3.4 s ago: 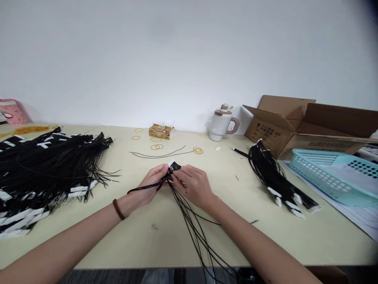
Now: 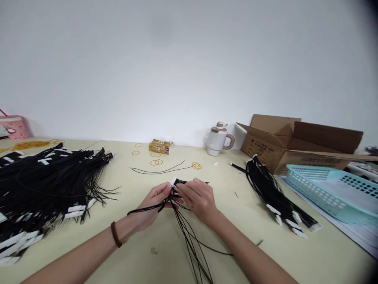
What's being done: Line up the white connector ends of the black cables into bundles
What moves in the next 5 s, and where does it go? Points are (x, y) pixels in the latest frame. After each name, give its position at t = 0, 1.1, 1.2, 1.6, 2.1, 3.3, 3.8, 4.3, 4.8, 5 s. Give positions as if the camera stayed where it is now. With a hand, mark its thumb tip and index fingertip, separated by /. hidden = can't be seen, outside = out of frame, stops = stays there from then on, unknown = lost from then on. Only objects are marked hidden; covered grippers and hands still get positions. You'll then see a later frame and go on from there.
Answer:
black cable bundle with white connectors: (173, 200) (170, 196) (168, 195) (166, 193) (165, 194) (171, 193) (167, 189) (163, 189) (170, 195) (169, 194)
left hand: (173, 187)/(180, 194) (169, 184)/(173, 186) (167, 183)/(170, 184) (166, 182)/(165, 183) (166, 182)/(167, 184) (169, 184)/(169, 185) (166, 180)/(165, 180) (162, 180)/(164, 180) (167, 181)/(174, 184) (167, 181)/(172, 184)
right hand: (179, 191)/(177, 189) (187, 180)/(184, 180) (189, 178)/(187, 177) (191, 178)/(188, 171) (186, 188)/(178, 188) (174, 195)/(172, 196) (181, 185)/(174, 185) (205, 171)/(201, 166) (179, 190)/(179, 191) (180, 190)/(179, 190)

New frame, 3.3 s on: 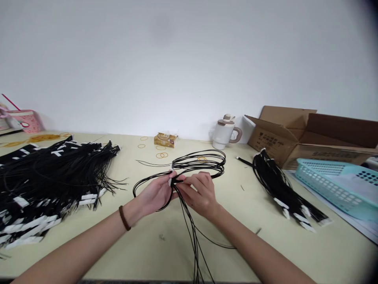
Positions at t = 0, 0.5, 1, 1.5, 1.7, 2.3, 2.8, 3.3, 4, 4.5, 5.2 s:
black cable bundle with white connectors: (177, 184) (173, 180) (169, 180) (176, 185) (175, 185) (178, 189) stops
left hand: (175, 175)/(175, 176) (171, 171)/(171, 171) (168, 171)/(170, 171) (173, 172)/(180, 175) (173, 172)/(178, 175) (177, 176)/(182, 181) stops
right hand: (180, 185)/(178, 186) (188, 176)/(181, 176) (212, 162)/(208, 157) (185, 181)/(185, 182) (186, 181)/(185, 181) (184, 182)/(183, 179) (184, 183)/(182, 182) stops

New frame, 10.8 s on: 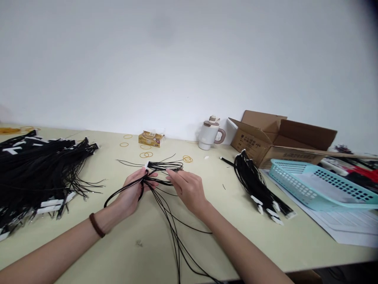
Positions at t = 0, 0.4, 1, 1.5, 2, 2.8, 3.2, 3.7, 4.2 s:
left hand: (150, 169)/(152, 172) (151, 169)/(153, 174) (152, 171)/(154, 176) (152, 171)/(155, 176) stops
right hand: (169, 177)/(167, 173) (170, 177)/(169, 177) (168, 180)/(167, 181) (167, 181)/(166, 183) (164, 185)/(161, 183) (164, 185)/(160, 183) (161, 189)/(163, 190) (159, 191)/(162, 194) (164, 185)/(162, 183)

